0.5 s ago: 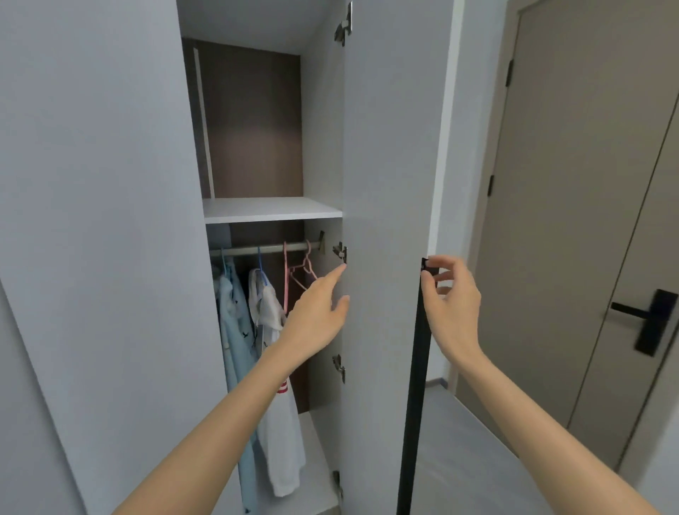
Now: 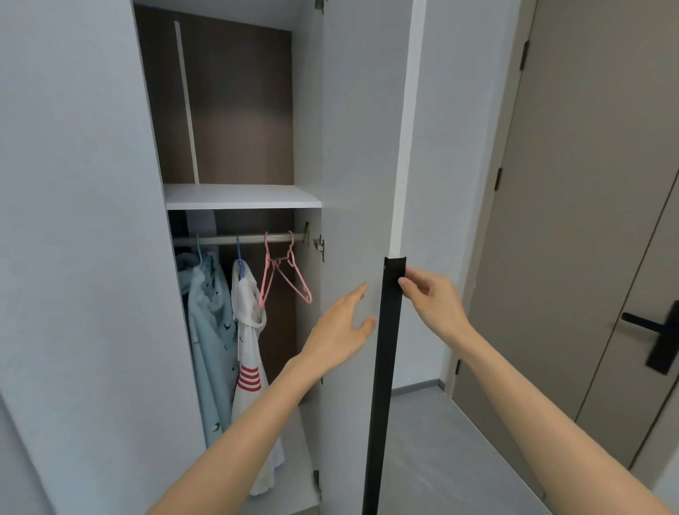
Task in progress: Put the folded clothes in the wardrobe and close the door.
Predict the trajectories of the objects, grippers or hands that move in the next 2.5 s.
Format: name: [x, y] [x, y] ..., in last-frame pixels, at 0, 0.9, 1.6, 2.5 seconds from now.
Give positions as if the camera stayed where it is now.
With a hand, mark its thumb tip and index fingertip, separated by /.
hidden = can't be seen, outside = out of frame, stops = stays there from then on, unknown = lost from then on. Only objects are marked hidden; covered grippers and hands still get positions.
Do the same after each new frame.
white wardrobe door with long black handle: [361, 250] [284, 246] [242, 212] [240, 231]
left hand: [374, 316]/[366, 277] [270, 330]/[257, 312] [185, 287]/[130, 245] [183, 272]/[150, 236]
right hand: [402, 278]/[390, 268] [251, 278]/[254, 293] [161, 245]/[168, 252] [165, 235]/[175, 241]

